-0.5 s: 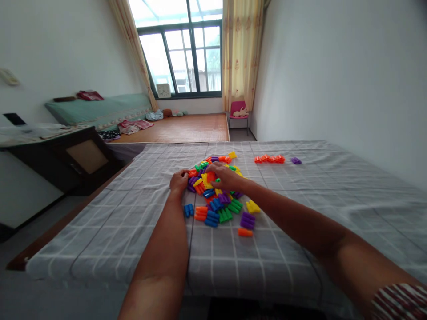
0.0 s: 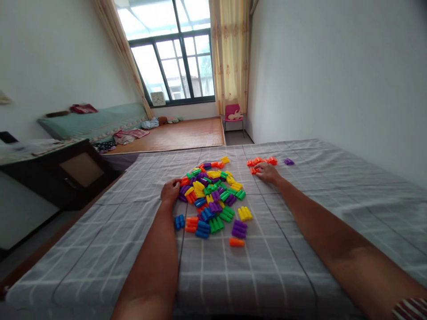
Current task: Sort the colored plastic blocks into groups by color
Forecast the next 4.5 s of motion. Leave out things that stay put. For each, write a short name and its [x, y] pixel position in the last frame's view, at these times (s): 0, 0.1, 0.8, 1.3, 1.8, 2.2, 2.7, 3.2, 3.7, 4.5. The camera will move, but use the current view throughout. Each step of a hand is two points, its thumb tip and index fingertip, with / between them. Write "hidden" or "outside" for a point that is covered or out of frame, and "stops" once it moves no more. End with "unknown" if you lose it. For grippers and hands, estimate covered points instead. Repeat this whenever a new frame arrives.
purple block: [215, 207] [215, 207] [215, 207] [215, 207] [214, 207] [260, 150] [295, 166] stops
left hand: [178, 183]/[181, 181] [178, 183]/[181, 181] [179, 184]/[182, 181] [179, 184]/[182, 181] [179, 183]/[181, 181] [178, 183]/[180, 181] [178, 183]/[180, 181] [178, 182]/[180, 181] [178, 183]/[181, 181] [194, 178]/[195, 179]
right hand: [255, 173]/[254, 171] [255, 173]/[253, 170] [232, 185]/[228, 183] [221, 209]/[212, 200] [217, 212]/[210, 206] [260, 152]/[262, 148] [298, 162]/[298, 161] [290, 168]/[297, 162] [289, 162]/[296, 160] [265, 163]/[261, 160]

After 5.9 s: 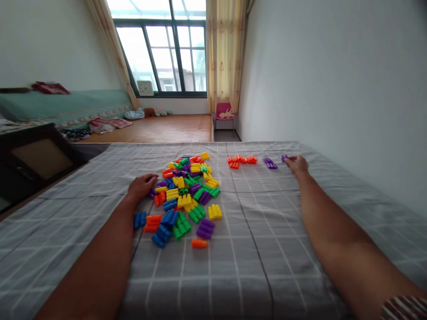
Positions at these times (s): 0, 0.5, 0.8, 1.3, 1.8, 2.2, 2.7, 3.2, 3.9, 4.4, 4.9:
purple block: [284, 158] [277, 161] [277, 162] [273, 163] [273, 163] [273, 163] [273, 163] hidden hidden hidden hidden
purple block: hidden hidden hidden hidden hidden [171, 175] [198, 164] [240, 178] [280, 165] [278, 166] [277, 168]
right hand: [284, 157]/[288, 158] [279, 162]/[277, 160] [279, 164]/[274, 160] [280, 160]/[276, 154] [206, 177]/[200, 176] [176, 178]/[174, 173] [202, 163]/[203, 161] [243, 180]/[237, 174] [281, 170]/[281, 161] [281, 168]/[279, 160] [215, 189]/[208, 185]

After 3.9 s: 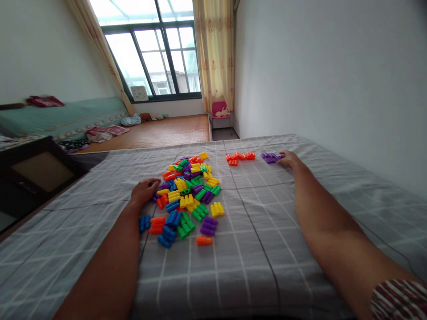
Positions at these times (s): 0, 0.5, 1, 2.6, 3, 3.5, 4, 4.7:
purple block: [207, 197] [207, 197] [207, 197] [266, 151] [267, 154] [266, 154] [264, 155] hidden
purple block: hidden hidden hidden [198, 190] [198, 190] [198, 190] [200, 191] [278, 155]
right hand: [279, 163]/[279, 154] [280, 161]/[277, 154] [215, 187]/[209, 184] [267, 153]/[269, 151] [266, 154]/[269, 154] [244, 148]/[243, 146] [204, 195]/[200, 191] [276, 152]/[281, 153]

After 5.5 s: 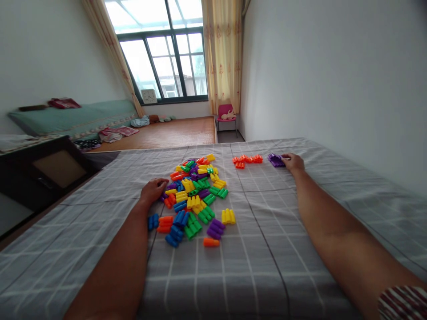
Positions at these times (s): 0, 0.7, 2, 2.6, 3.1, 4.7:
purple block: [204, 194] [205, 195] [287, 161] [285, 161] [285, 161] hidden
purple block: hidden hidden hidden hidden [198, 176] [297, 158]
right hand: [283, 159]/[282, 156] [206, 197]/[200, 197] [291, 159]/[291, 160] [292, 156]/[291, 150] [220, 176]/[215, 174] [291, 160]/[297, 160]

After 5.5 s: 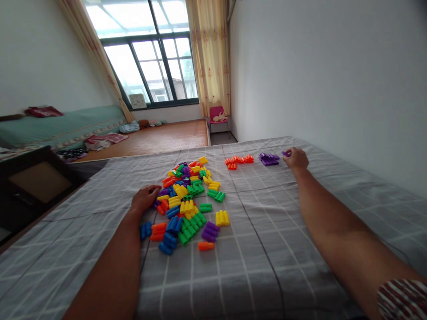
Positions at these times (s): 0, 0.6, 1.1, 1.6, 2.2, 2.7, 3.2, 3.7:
purple block: [286, 154] [281, 163] [279, 162] [279, 162] [279, 162] [279, 162] hidden hidden
purple block: hidden hidden hidden [186, 173] [198, 176] [244, 162] [280, 152] [278, 156]
right hand: [284, 156]/[286, 154] [281, 160]/[284, 161] [280, 147]/[280, 148] [191, 172]/[187, 166] [201, 177]/[195, 176] unknown

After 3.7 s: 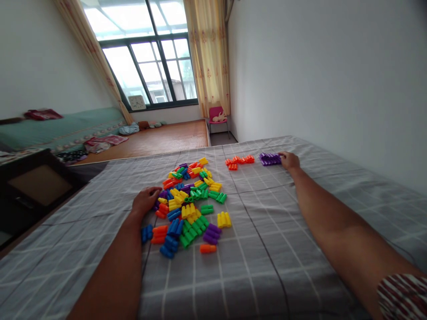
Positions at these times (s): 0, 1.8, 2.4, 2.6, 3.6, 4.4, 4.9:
purple block: [187, 188] [280, 146] [289, 161] [287, 161] [285, 162] [285, 162] hidden
purple block: hidden hidden hidden hidden hidden [223, 168] [277, 151]
right hand: [283, 157]/[278, 154] [277, 149]/[278, 147] [292, 159]/[291, 158] [288, 159]/[290, 159] [199, 183]/[197, 181] [222, 166]/[220, 163] [275, 152]/[280, 151]

